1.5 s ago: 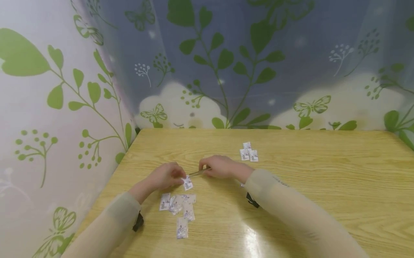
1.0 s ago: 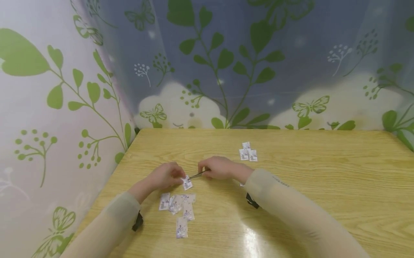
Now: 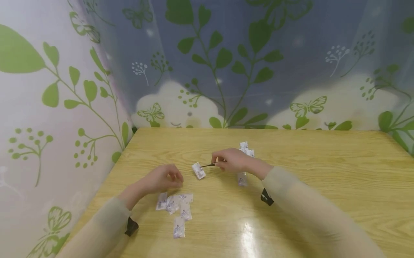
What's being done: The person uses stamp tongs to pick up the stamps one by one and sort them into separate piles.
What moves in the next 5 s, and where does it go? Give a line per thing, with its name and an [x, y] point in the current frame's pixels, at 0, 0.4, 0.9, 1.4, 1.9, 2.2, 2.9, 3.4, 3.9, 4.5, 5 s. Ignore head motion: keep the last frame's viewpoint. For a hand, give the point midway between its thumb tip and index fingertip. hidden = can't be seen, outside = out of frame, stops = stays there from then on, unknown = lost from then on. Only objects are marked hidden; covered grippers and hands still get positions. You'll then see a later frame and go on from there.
metal stamp tongs: [210, 165] [230, 156] [262, 142] [269, 145] [268, 148] [270, 147] [262, 151] [226, 167] [203, 184] [193, 196] [189, 197]
small white printed packet: [199, 171] [218, 160] [246, 143] [255, 144] [255, 148] stops
left hand: [183, 181] [177, 194] stops
right hand: [214, 163] [234, 154] [261, 144] [268, 145] [267, 147] [269, 147] [263, 152] [230, 166] [207, 181] [199, 192] [194, 193]

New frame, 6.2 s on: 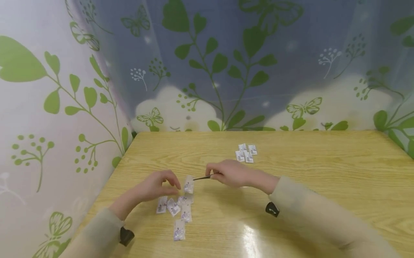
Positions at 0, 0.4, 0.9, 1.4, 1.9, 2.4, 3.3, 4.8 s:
metal stamp tongs: [204, 178] [227, 170] [258, 177] [251, 183] [251, 180] [255, 172] [226, 178] [199, 194]
small translucent packet: [189, 185] [212, 176] [242, 184] [237, 191] stops
left hand: [181, 188] [183, 197] stops
right hand: [209, 175] [232, 169] [260, 175] [254, 179] [253, 177] [256, 170] [232, 175] [205, 190]

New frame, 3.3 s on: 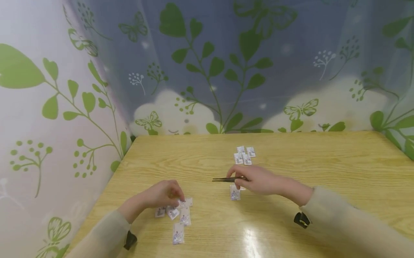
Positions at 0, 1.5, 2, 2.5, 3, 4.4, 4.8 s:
metal stamp tongs: [224, 180] [198, 197] [200, 191] [196, 190] [200, 189] [250, 177] [260, 185]
small translucent packet: [186, 202] [186, 203] [188, 200] [188, 199] [188, 198] [235, 182] [246, 193]
left hand: [182, 199] [182, 199] [184, 198] [185, 197] [186, 197] [193, 206] [193, 206]
right hand: [230, 177] [204, 192] [204, 188] [200, 186] [204, 186] [254, 174] [262, 181]

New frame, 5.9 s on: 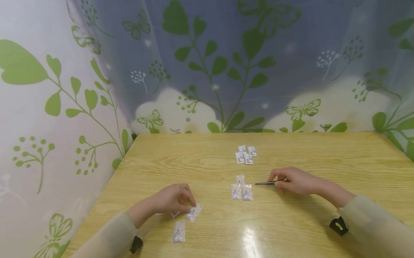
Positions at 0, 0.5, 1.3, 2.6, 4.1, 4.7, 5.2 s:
metal stamp tongs: [267, 183] [256, 176] [223, 199] [208, 207] [211, 198] [239, 173] [264, 169]
small translucent packet: [194, 212] [194, 212] [194, 212] [194, 212] [199, 209] [225, 180] [249, 175]
left hand: [194, 205] [194, 205] [194, 205] [194, 205] [195, 200] [179, 197] [175, 203]
right hand: [268, 180] [259, 175] [227, 195] [213, 202] [217, 194] [244, 172] [266, 168]

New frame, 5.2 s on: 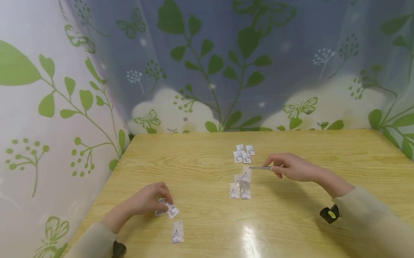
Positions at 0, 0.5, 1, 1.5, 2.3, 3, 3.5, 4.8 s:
metal stamp tongs: [261, 168] [261, 171] [261, 173] [268, 172] [224, 178] [195, 202] [186, 206] [187, 204]
right hand: [264, 166] [262, 169] [263, 170] [268, 169] [228, 176] [201, 196] [192, 201] [192, 199]

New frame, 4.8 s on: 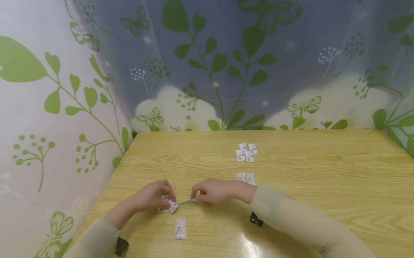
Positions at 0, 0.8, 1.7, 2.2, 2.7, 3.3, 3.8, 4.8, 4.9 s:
metal stamp tongs: [190, 201] [188, 201] [187, 203] [186, 204] [202, 193] [205, 195] [206, 188] [228, 166] [235, 164]
small white printed packet: [173, 206] [174, 207] [174, 208] [175, 208] [189, 194] [193, 193] [193, 194] [214, 173] [221, 171]
small white printed packet: [163, 204] [163, 204] [163, 204] [163, 204] [178, 194] [179, 192] stops
left hand: [175, 200] [175, 200] [175, 200] [175, 199] [183, 194] [190, 194] [190, 194] [181, 190] [180, 191]
right hand: [195, 197] [195, 196] [193, 199] [193, 198] [206, 190] [209, 191] [209, 186] [233, 165] [241, 162]

